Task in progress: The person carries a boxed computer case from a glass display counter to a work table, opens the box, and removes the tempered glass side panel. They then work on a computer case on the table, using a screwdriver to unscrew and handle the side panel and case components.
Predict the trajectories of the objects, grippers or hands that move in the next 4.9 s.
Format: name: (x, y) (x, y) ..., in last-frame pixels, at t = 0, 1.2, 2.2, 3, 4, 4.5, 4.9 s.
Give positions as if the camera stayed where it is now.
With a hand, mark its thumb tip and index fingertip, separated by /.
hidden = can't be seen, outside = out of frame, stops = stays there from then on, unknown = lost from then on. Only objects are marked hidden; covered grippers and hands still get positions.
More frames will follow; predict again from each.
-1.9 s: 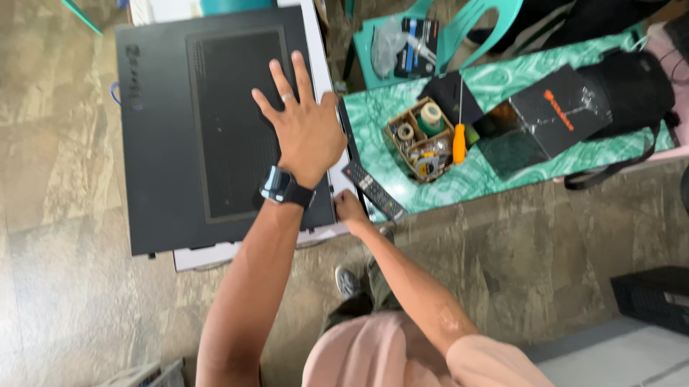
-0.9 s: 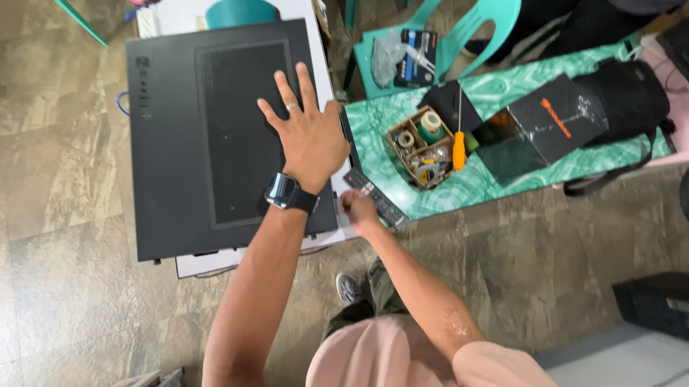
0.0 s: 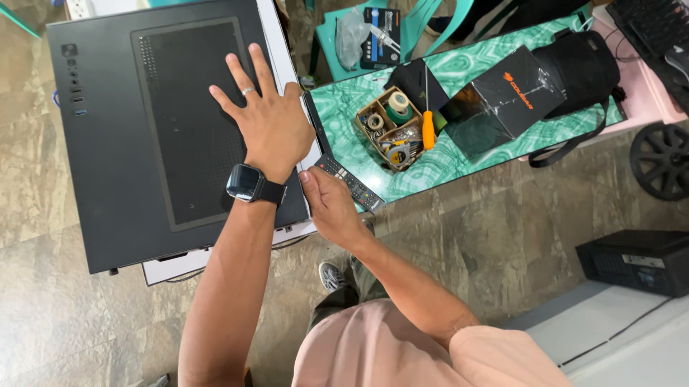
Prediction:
tempered glass side panel: hidden hidden hidden hidden (282, 107) (280, 105) (293, 94)
left hand: (292, 115)/(289, 104) (291, 116)/(288, 105) (287, 116)/(286, 103) (290, 116)/(277, 81) (313, 197)/(290, 211) (309, 184)/(292, 209) (329, 175)/(317, 201)
right hand: (303, 172)/(308, 187) (305, 183)/(302, 175) (302, 177)/(300, 176) (296, 139)/(297, 141) (270, 114)/(288, 139) (272, 117)/(279, 143) (292, 113)/(301, 140)

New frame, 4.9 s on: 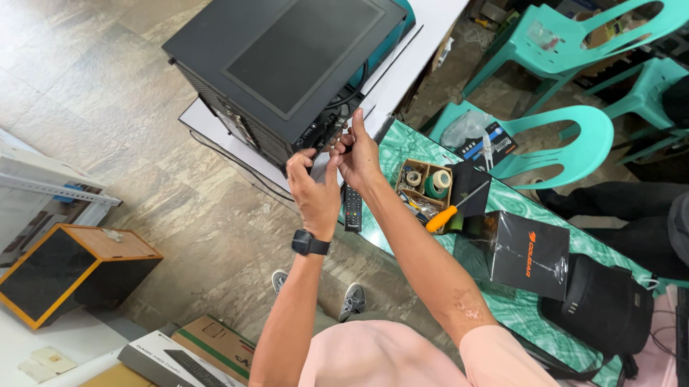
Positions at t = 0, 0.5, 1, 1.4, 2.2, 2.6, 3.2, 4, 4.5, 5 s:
tempered glass side panel: (371, 95) (407, 130) (434, 145) (490, 174) (627, 221) (610, 199) (527, 140) (472, 117) (484, 134) (554, 153)
black shoulder bag: (603, 306) (603, 306) (603, 306) (603, 306) (587, 311) (591, 291) (611, 224) (566, 159) (533, 165) (533, 165)
left hand: (338, 158)/(312, 163) (361, 191)/(374, 167) (398, 233)/(410, 194) (375, 164)/(388, 156) (528, 260)/(544, 207) (537, 264)/(536, 205) (480, 210)/(466, 159) (444, 169)/(435, 132) (465, 177)/(458, 141) (523, 205)/(527, 154)
right hand: (363, 110)/(351, 133) (380, 137)/(395, 157) (459, 177)/(454, 165) (557, 245)/(547, 222) (650, 337)/(642, 361) (645, 316)/(639, 323) (656, 223)/(648, 216) (577, 141)/(575, 141) (552, 164)/(547, 162) (649, 211)/(618, 219)

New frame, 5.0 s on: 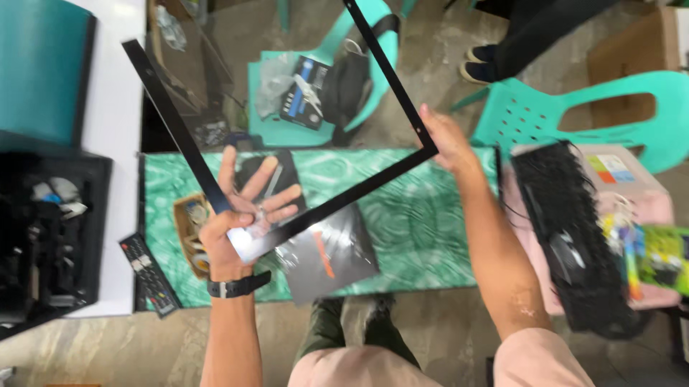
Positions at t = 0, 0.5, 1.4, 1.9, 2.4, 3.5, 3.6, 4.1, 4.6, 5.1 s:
tempered glass side panel: (280, 113) (397, 175) (424, 208) (425, 208) (425, 210) (426, 209) (426, 209) (430, 214) stops
left hand: (242, 223)/(231, 147) (389, 280)/(378, 204) (399, 273)/(397, 220) (399, 248)/(388, 230) (396, 242)/(381, 239) (390, 240)/(368, 234) (390, 241)/(369, 235) (431, 245)/(430, 229) (447, 239)/(447, 226) (436, 241)/(437, 236)
right hand: (428, 101)/(414, 121) (485, 175)/(490, 176) (471, 214)/(467, 211) (471, 212)/(466, 209) (471, 219)/(466, 214) (436, 236)/(430, 225) (435, 236)/(430, 225) (457, 230)/(452, 218) (462, 222)/(462, 221) (450, 233)/(449, 229)

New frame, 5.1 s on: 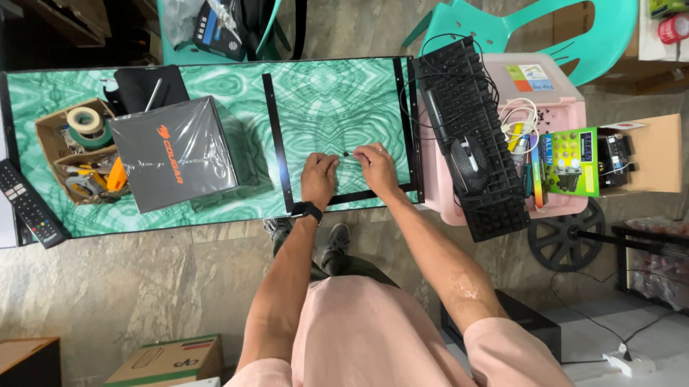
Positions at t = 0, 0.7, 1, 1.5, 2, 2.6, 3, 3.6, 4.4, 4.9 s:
small black thumbscrew: (346, 154) (346, 154) (346, 154) (346, 154) (363, 153) (380, 153) stops
left hand: (338, 158)/(338, 153) (330, 152)/(332, 147) (338, 154)/(332, 150) (351, 159)/(352, 157) (358, 154)/(358, 152) (356, 143)/(363, 134) (353, 138)/(356, 137) (346, 141)/(352, 135) (339, 155)/(354, 138) (339, 149)/(352, 137)
right hand: (355, 150)/(353, 146) (366, 147)/(368, 143) (361, 166)/(361, 161) (373, 156)/(370, 144) (364, 161)/(366, 136) (361, 156)/(362, 135) (366, 154)/(361, 140) (367, 151)/(367, 147) stops

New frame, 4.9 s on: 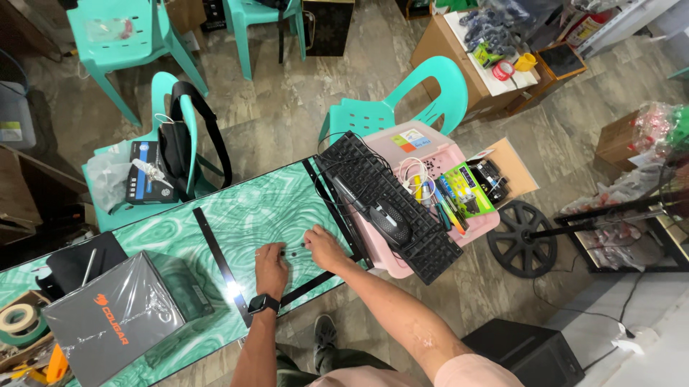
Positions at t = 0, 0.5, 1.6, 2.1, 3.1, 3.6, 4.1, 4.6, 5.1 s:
left hand: (278, 253)/(285, 238) (294, 262)/(287, 241) (295, 256)/(292, 250) (292, 258)/(291, 251) (288, 258)/(287, 248) (287, 258)/(286, 248) (287, 257)/(286, 248) (291, 263)/(288, 251) (292, 261)/(289, 252)
right hand: (305, 242)/(305, 241) (307, 244)/(297, 235) (308, 253)/(297, 245) (296, 259)/(289, 252) stops

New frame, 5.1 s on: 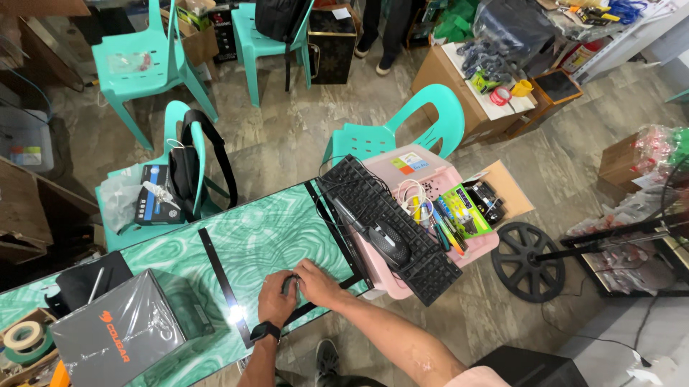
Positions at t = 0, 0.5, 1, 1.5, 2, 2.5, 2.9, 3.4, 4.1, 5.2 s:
left hand: (294, 279)/(292, 270) (294, 278)/(292, 271) (292, 281)/(293, 270) (294, 283)/(293, 268) (295, 279)/(294, 268) (293, 278)/(292, 267) (291, 289)/(286, 274) (202, 339)/(196, 322) outside outside
right hand: (299, 280)/(291, 270) (297, 280)/(290, 269) (294, 280)/(290, 267) (294, 280)/(289, 264) (298, 277)/(292, 267) (294, 278)/(291, 265) (291, 268)/(293, 248) (216, 283)/(215, 278) outside outside

